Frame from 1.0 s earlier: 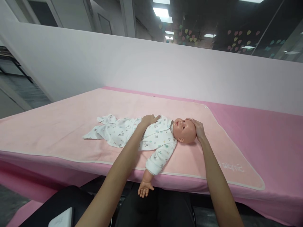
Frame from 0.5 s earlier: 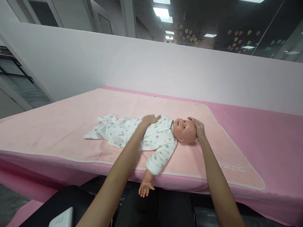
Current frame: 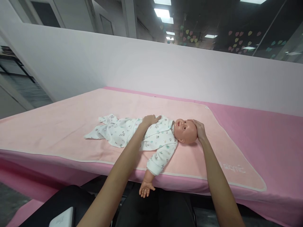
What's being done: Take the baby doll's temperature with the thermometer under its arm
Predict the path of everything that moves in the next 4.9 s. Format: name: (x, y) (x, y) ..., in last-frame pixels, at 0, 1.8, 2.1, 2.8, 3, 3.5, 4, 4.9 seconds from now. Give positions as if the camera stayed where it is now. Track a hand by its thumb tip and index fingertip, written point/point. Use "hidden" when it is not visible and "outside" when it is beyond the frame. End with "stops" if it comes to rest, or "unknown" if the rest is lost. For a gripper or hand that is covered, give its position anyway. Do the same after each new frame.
glass thermometer with blue cap: hidden hidden hidden (183, 86) (180, 87) (177, 85) (184, 142) (192, 153)
left hand: (161, 116)/(155, 120) (160, 113)/(160, 117) (159, 113)/(158, 117) (170, 123)/(171, 127) (171, 126)/(171, 127) (171, 126)/(171, 127) (168, 123)/(169, 123) (165, 120)/(166, 119)
right hand: (192, 120)/(188, 121) (166, 117)/(168, 121) unknown

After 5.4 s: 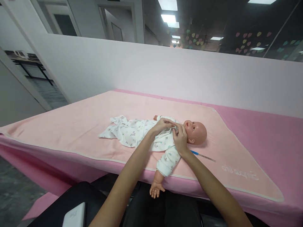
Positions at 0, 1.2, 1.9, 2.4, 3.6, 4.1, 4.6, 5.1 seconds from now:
left hand: (175, 127)/(175, 126) (174, 127)/(173, 125) (175, 127)/(176, 126) (175, 127)/(176, 125) (150, 140)/(157, 132) (140, 132)/(146, 130) (162, 132)/(165, 130) (162, 132)/(164, 129)
right hand: (175, 129)/(173, 124) (176, 129)/(177, 125) (178, 130)/(175, 126) (177, 130)/(174, 126) (164, 130)/(161, 131) (166, 132)/(164, 130) (167, 130)/(163, 130) (167, 130)/(164, 130)

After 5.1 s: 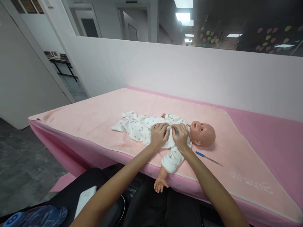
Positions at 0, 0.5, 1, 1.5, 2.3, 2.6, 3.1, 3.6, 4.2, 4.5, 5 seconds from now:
left hand: (169, 129)/(171, 127) (169, 129)/(170, 128) (168, 129)/(170, 129) (166, 129)/(169, 130) (169, 129)/(170, 128) (169, 128)/(169, 127) (163, 131)/(163, 128) (156, 128)/(159, 128) (158, 128)/(160, 128) stops
right hand: (174, 128)/(171, 127) (172, 128)/(170, 128) (173, 128)/(169, 127) (172, 128)/(169, 128) (173, 128)/(170, 127) (173, 128)/(170, 127) (177, 127)/(173, 125) (161, 129)/(159, 129) stops

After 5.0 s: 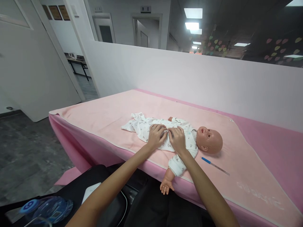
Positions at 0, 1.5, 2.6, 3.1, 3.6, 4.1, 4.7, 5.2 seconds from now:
glass thermometer with blue cap: (214, 165) (214, 165) (214, 165) (214, 165) (214, 165) (214, 165) (214, 165) (213, 155)
left hand: (167, 132)/(168, 131) (153, 124)/(155, 127) (163, 131)/(165, 129) (169, 136)/(171, 136) (169, 136)/(171, 136) (165, 133)/(166, 133) (160, 129)/(161, 129) (159, 127)/(161, 126)
right hand: (170, 131)/(167, 131) (172, 130)/(169, 129) (175, 131)/(172, 130) (175, 131)/(173, 131) (175, 130)/(173, 129) (173, 131)/(176, 124) (225, 174)/(222, 169) (219, 152)/(217, 153)

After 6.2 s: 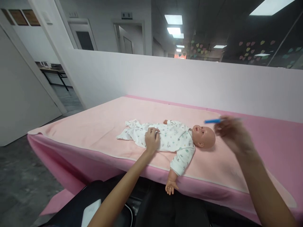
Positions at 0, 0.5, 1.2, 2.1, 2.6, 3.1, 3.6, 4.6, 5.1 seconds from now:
glass thermometer with blue cap: (223, 120) (195, 148) (198, 141) (241, 102) (204, 136) (222, 144) (206, 158) stops
left hand: (156, 135)/(160, 134) (156, 134)/(160, 134) (156, 135)/(160, 135) (157, 135)/(160, 135) (157, 135)/(161, 135) (162, 137)/(165, 136) (186, 134)/(188, 132) (185, 135)/(188, 134) (182, 130)/(183, 133)
right hand: (212, 126)/(205, 130) (191, 141)/(190, 142) (200, 132)/(200, 136) (232, 106)/(230, 109) (219, 122)/(224, 126) (214, 146)/(212, 145) (207, 163)/(202, 160) (207, 170)/(204, 159) (184, 136)/(180, 126)

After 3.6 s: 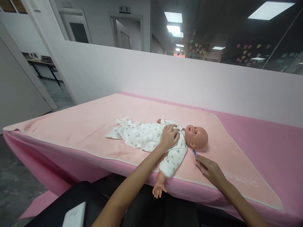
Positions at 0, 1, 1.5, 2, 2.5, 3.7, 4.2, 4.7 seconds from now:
left hand: (178, 133)/(180, 131) (178, 134)/(180, 134) (175, 129)/(176, 132) (175, 128)/(177, 131) (174, 130)/(176, 132) (166, 134)/(167, 134) (167, 133)/(168, 133) (168, 136)/(170, 134)
right hand: (198, 164)/(194, 160) (198, 171)/(196, 159) (177, 135)/(173, 125) (176, 134)/(175, 127) (177, 133)/(178, 125) (177, 134)/(173, 131) (171, 135)/(169, 133) (173, 135)/(171, 135)

